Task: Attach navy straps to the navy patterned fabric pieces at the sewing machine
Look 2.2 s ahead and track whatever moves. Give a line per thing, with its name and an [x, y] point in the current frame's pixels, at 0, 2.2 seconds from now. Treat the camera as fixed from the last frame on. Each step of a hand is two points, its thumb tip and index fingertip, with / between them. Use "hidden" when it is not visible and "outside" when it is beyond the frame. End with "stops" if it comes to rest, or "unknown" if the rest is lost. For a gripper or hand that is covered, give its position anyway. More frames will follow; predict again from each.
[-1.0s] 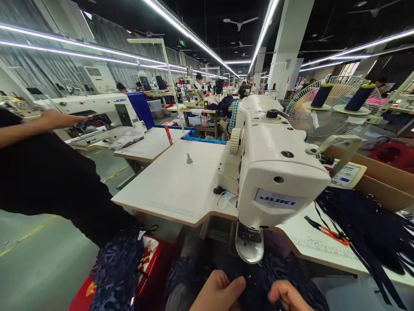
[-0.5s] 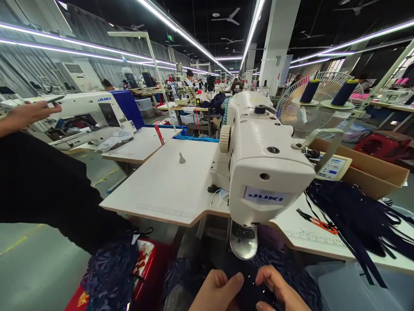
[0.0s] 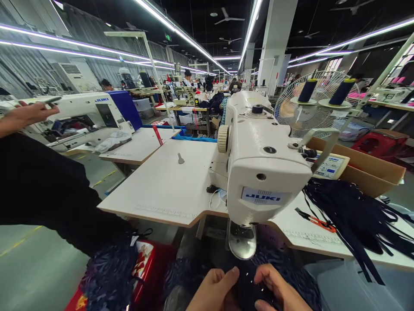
left hand: [236, 265]/[228, 289] [241, 266]/[241, 261]

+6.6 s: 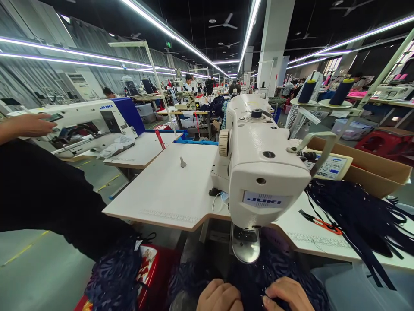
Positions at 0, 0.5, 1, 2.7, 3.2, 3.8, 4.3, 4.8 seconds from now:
navy patterned fabric piece: hidden hidden [252, 276] hidden [267, 258] [268, 259] [267, 263] [265, 264]
orange thread snips: [323, 224] [323, 224] [323, 224] [321, 224] [309, 224] stops
navy strap: hidden hidden hidden [307, 211] [307, 211] [310, 215] [296, 249] [271, 237]

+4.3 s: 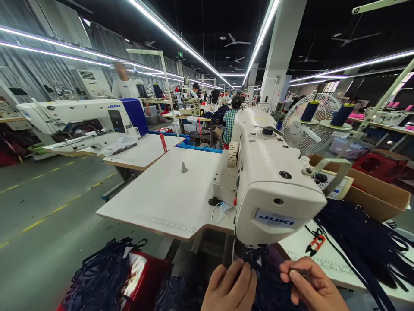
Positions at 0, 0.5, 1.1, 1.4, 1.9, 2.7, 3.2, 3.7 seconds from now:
navy patterned fabric piece: [270, 285] [269, 286] [263, 288] [262, 287] [262, 288] [263, 285] [261, 282] [263, 285]
navy strap: [299, 271] [274, 256] [257, 255] stops
right hand: [291, 270]/[288, 271] [280, 277]/[271, 255] [264, 272]/[253, 261] [262, 272]/[253, 261] [265, 276]/[252, 262] [267, 270]/[256, 260] [265, 273]/[254, 263] [272, 276]/[256, 267]

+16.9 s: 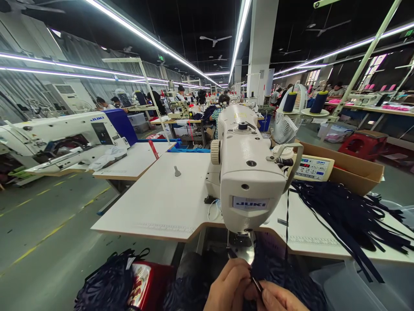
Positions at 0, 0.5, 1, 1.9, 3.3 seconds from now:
navy patterned fabric piece: [272, 278] [277, 275] [273, 283] outside outside
orange thread snips: hidden hidden [263, 304] hidden [301, 219]
left hand: [244, 277]/[250, 284] [255, 299]/[256, 289] [243, 281]/[252, 289] [239, 276]/[243, 278] [227, 265]/[230, 263]

